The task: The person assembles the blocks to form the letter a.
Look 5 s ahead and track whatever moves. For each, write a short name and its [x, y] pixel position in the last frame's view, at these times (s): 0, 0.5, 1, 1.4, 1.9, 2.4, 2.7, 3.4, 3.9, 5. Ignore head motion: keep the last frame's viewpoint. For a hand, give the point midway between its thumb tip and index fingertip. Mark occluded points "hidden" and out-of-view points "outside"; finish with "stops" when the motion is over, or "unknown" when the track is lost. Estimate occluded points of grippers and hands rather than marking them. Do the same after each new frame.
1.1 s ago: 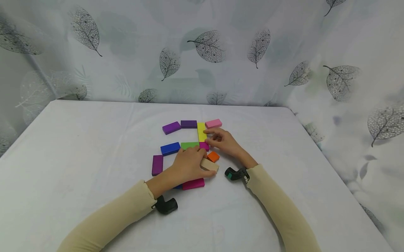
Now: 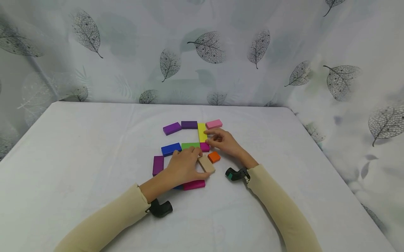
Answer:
left hand: [208, 166] [206, 163] [208, 162] [210, 163] [211, 161] [211, 162] [214, 161] [221, 157] stops

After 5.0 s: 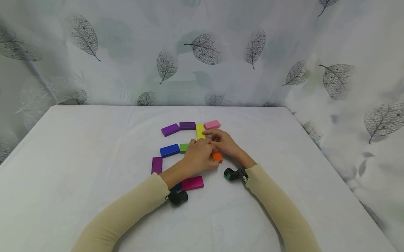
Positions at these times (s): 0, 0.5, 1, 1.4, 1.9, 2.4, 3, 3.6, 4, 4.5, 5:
small orange square block: [217, 157] [219, 157] [214, 161] [212, 167] [210, 173] stops
left hand: [219, 158] [220, 159] [216, 163] [212, 168] [211, 174] [210, 176] [209, 171] [209, 170] [208, 171] [203, 162] [201, 153]

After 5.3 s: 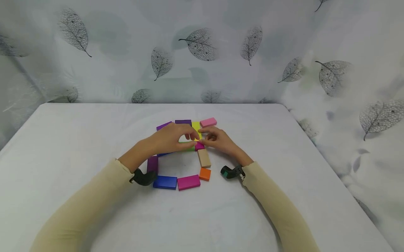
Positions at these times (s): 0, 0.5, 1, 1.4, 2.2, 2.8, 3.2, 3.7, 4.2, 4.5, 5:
light pink rectangular block: [208, 122] [208, 122] [208, 122] [208, 122] [209, 123] [208, 122] [208, 119] [205, 118] [206, 117] [207, 120] [211, 130]
left hand: [197, 143] [200, 133] [202, 125] [205, 122] [209, 123] [208, 122] [207, 120] [204, 119] [203, 118] [205, 122] [208, 132]

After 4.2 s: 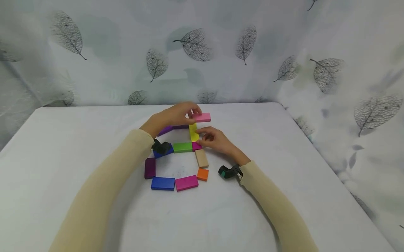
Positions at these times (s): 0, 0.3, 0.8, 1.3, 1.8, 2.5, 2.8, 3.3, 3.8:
light pink rectangular block: [202, 118] [203, 120] [207, 131] [208, 141] [210, 152] [214, 166] [217, 175] [220, 182] [218, 184]
left hand: [200, 119] [201, 122] [204, 132] [206, 143] [208, 154] [211, 167] [215, 176] [216, 181] [216, 182]

